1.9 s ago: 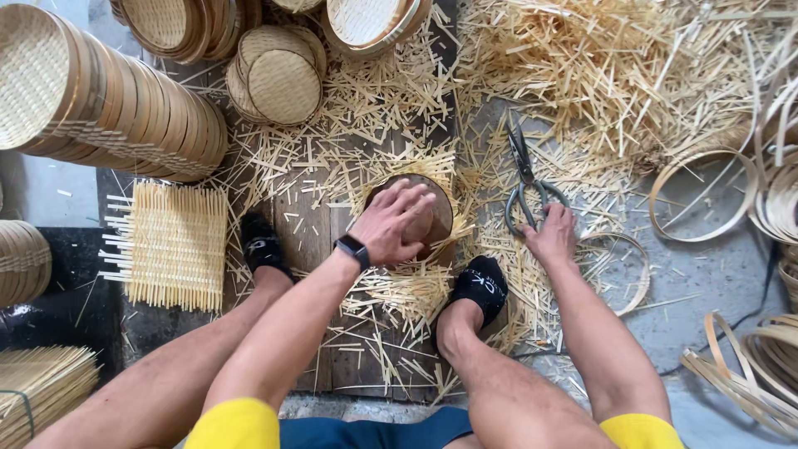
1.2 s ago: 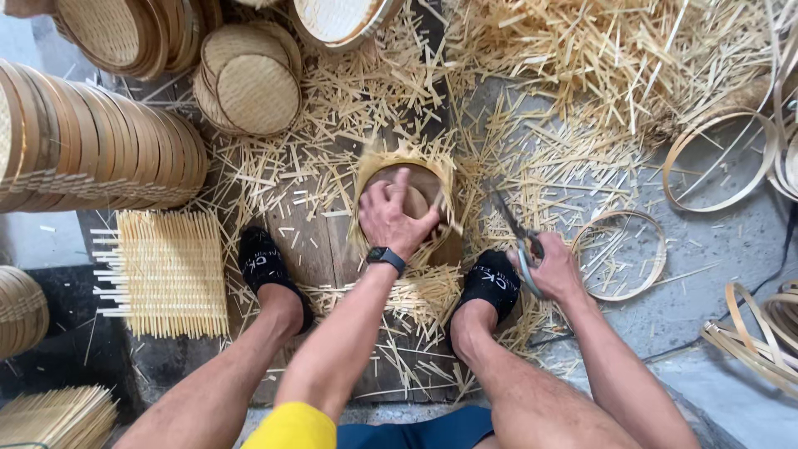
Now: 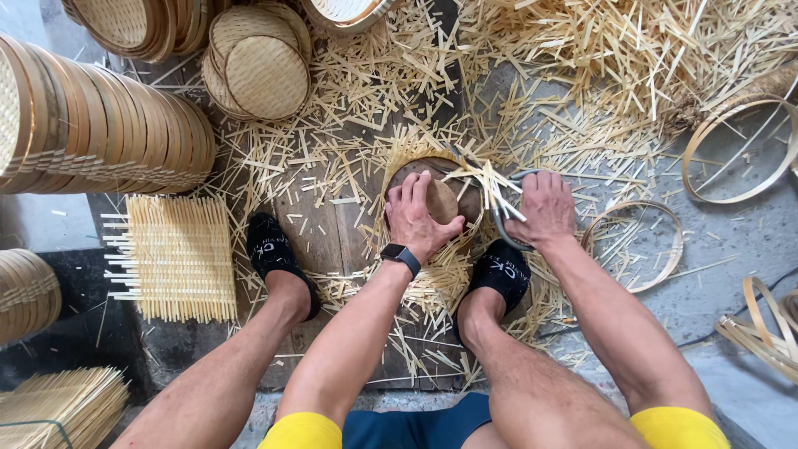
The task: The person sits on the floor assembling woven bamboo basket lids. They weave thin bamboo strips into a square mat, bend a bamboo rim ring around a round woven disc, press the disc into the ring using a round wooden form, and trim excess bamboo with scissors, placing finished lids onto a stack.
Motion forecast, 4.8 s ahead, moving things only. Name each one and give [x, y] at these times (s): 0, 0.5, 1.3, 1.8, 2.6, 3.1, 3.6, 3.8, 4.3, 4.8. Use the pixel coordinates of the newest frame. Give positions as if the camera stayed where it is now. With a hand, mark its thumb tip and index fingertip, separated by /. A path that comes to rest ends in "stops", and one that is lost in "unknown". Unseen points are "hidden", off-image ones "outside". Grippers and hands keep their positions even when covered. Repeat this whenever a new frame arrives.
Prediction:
large metal scissors: [496, 187] [497, 184] [487, 189] [490, 187] [481, 184] [481, 184] [483, 180] [476, 182] stops
round dark wooden form: [434, 200] [432, 205] [429, 214] [427, 212] [426, 213] [427, 213] [417, 214] stops
round woven bamboo lid: [431, 197] [431, 204] [428, 213] [425, 212] [425, 212] [426, 213] [417, 214] stops
left hand: [458, 224]/[428, 172] [452, 233]/[449, 181] [429, 253]/[464, 212] [440, 247]/[444, 181] [435, 255]/[454, 200] [448, 242]/[435, 182] [430, 255]/[444, 195] [420, 256]/[446, 202] [436, 245]/[442, 193] [416, 258]/[446, 214]
right hand: [518, 199]/[532, 189] [520, 194]/[534, 184] [525, 196]/[534, 184] [522, 189]/[531, 183] [502, 198]/[522, 181] [499, 198]/[523, 178] [500, 203]/[528, 177] [503, 194]/[515, 181] [499, 189]/[517, 180] [508, 186]/[522, 184]

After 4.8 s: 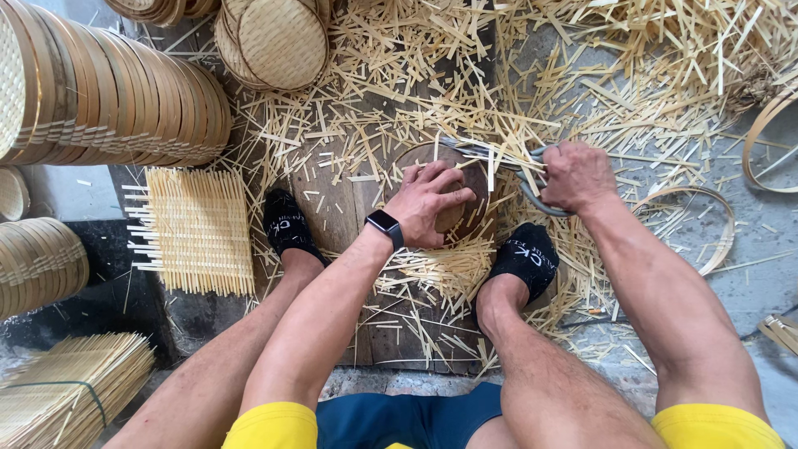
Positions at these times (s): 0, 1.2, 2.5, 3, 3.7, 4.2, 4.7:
large metal scissors: [505, 158] [600, 120] stops
round dark wooden form: [441, 192] [457, 201] [455, 188] [445, 189] [437, 196] [518, 168] [548, 182]
round woven bamboo lid: [441, 192] [459, 199] [454, 189] [444, 189] [436, 197] [393, 167] [401, 162]
left hand: [437, 241]/[471, 195] [416, 125]/[414, 132] [414, 203]/[421, 205] [391, 210]/[393, 214] [375, 175]/[395, 172] [341, 191]/[360, 180] [393, 218]/[412, 197]
right hand: [541, 166]/[557, 164] [502, 183]/[520, 167] [495, 204]/[502, 202] [438, 225]/[426, 159] [416, 226]/[439, 162] [555, 192]/[541, 131] [587, 192]/[565, 173]

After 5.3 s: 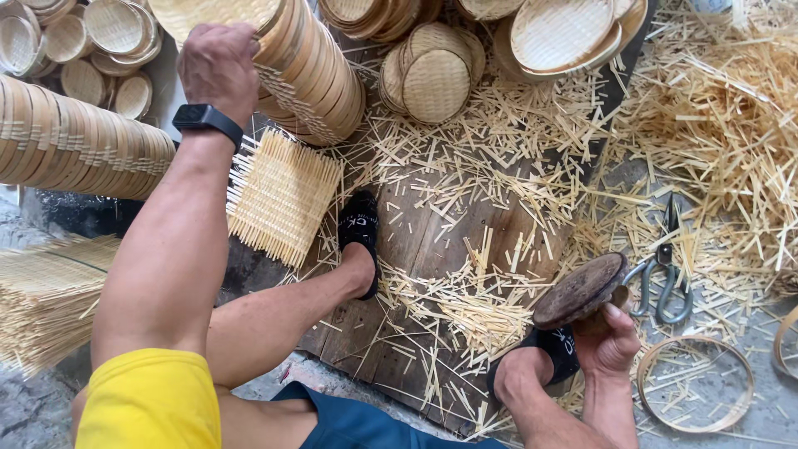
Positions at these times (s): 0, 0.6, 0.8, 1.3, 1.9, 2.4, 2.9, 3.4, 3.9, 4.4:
round dark wooden form: [581, 292] [577, 289] [583, 285] [517, 232] [518, 245] [515, 241] hidden hidden hidden hidden
round woven bamboo lid: [214, 10] [230, 15] [228, 15] [227, 30] stops
square woven bamboo mat: [284, 196] [284, 196] [284, 196] [276, 194] [284, 193] [313, 155] [518, 250] [515, 254] stops
thin bamboo rim ring: [694, 384] [694, 384] [694, 384] [694, 384] [694, 384] [694, 384] [694, 384] [694, 384] [694, 384] [703, 408]
left hand: [246, 36]/[253, 40] [252, 61]/[260, 52] [249, 58]/[258, 47] [338, 182]/[319, 148] [329, 224]/[312, 214] [289, 176]/[287, 178] [497, 317]/[518, 288] [476, 241]/[465, 225] [477, 291]/[514, 267] [475, 311]/[511, 276]
right hand: [611, 311]/[603, 281] [603, 304]/[597, 275] [623, 301]/[598, 257] [529, 245]/[529, 228] [545, 280]/[531, 280] [553, 276]/[540, 277] [555, 278]/[561, 265] [552, 280]/[559, 272] [552, 284]/[565, 275] [625, 400]/[662, 411]

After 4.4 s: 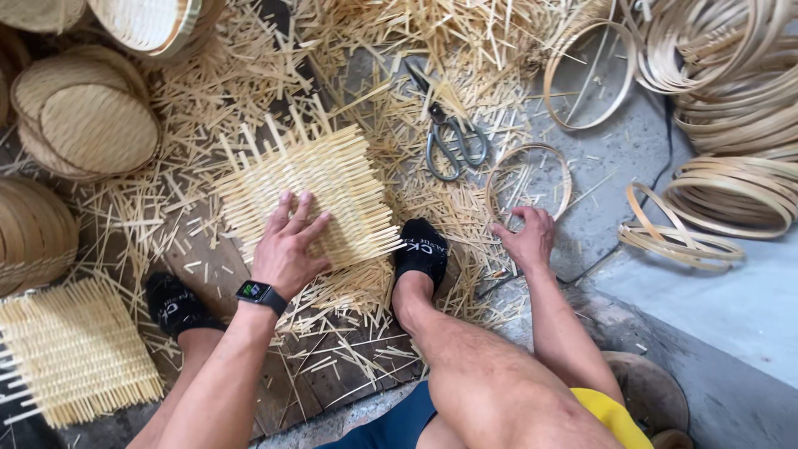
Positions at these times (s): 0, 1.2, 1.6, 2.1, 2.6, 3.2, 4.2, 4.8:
thin bamboo rim ring: [529, 187] [491, 198] [437, 337] [369, 378] [235, 256] [161, 273] hidden hidden
thin bamboo rim ring: [529, 188] [529, 188] [529, 188] [529, 188] [529, 188] [529, 188] [528, 187] [402, 158]
left hand: [328, 266]/[328, 214] [457, 223]/[461, 197] [340, 233]/[370, 214] [192, 209]/[251, 283] outside/[130, 170] [24, 252]/[136, 231] [160, 234]/[169, 236] [392, 209]/[383, 166]
right hand: [491, 224]/[516, 210] [476, 233]/[484, 199] [376, 254]/[371, 231] [278, 282]/[284, 271] [315, 132]/[299, 115] [319, 299]/[297, 202] [558, 159]/[566, 150] [399, 170]/[412, 165]

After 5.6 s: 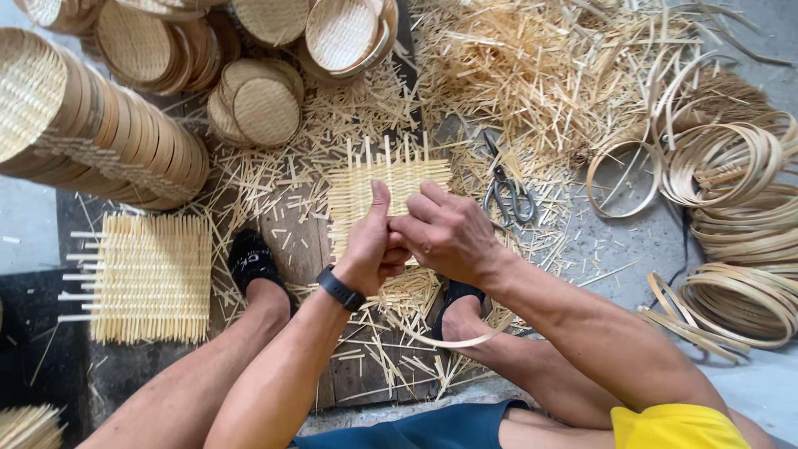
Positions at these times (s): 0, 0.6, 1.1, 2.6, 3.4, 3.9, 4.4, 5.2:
square woven bamboo mat: [384, 200] [384, 200] [384, 200] [384, 200] [384, 200] [396, 208] [402, 210] [394, 224]
thin bamboo rim ring: [449, 293] [403, 215] [392, 221] [389, 215] [392, 214] [397, 213] [400, 212] [393, 222]
left hand: [371, 180]/[380, 237] [330, 161]/[367, 178] [348, 170]/[344, 190] [348, 210]/[342, 207] [354, 206]/[349, 206] [385, 174]/[380, 162] [394, 174]/[396, 168] [401, 198]/[386, 175]
right hand: [397, 232]/[402, 224] [437, 169]/[435, 158] [444, 164]/[439, 196] [429, 205]/[431, 199] [428, 202]/[432, 196] [378, 278]/[377, 197] [375, 260]/[370, 209] [458, 146]/[455, 146]

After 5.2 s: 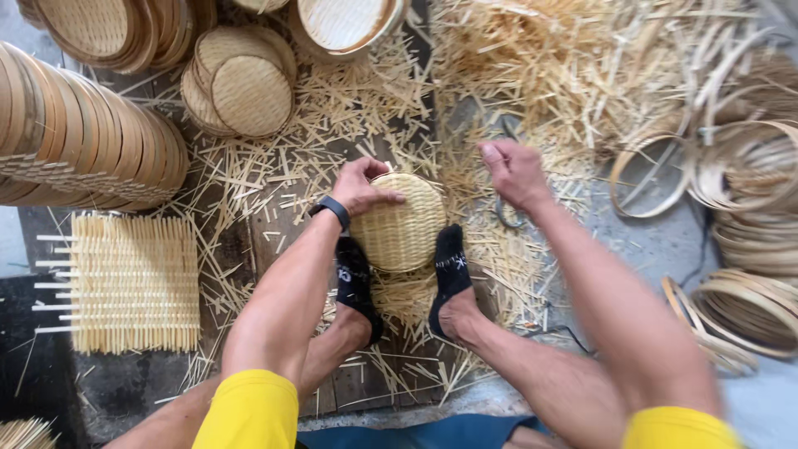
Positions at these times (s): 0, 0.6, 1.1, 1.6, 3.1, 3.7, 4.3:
large metal scissors: [509, 200] [535, 188] [529, 199] [499, 248] [460, 201] stops
left hand: [408, 195]/[391, 166] [389, 280]/[397, 263] [420, 253]/[397, 195] [429, 233]/[393, 181] [427, 251]/[410, 190] [402, 267]/[429, 211] [427, 240]/[377, 197]
right hand: [477, 143]/[472, 140] [512, 219]/[525, 204] [503, 231]/[515, 219] [482, 266]/[501, 246] [470, 213]/[488, 199] [483, 209]/[497, 204] [473, 218]/[492, 200]

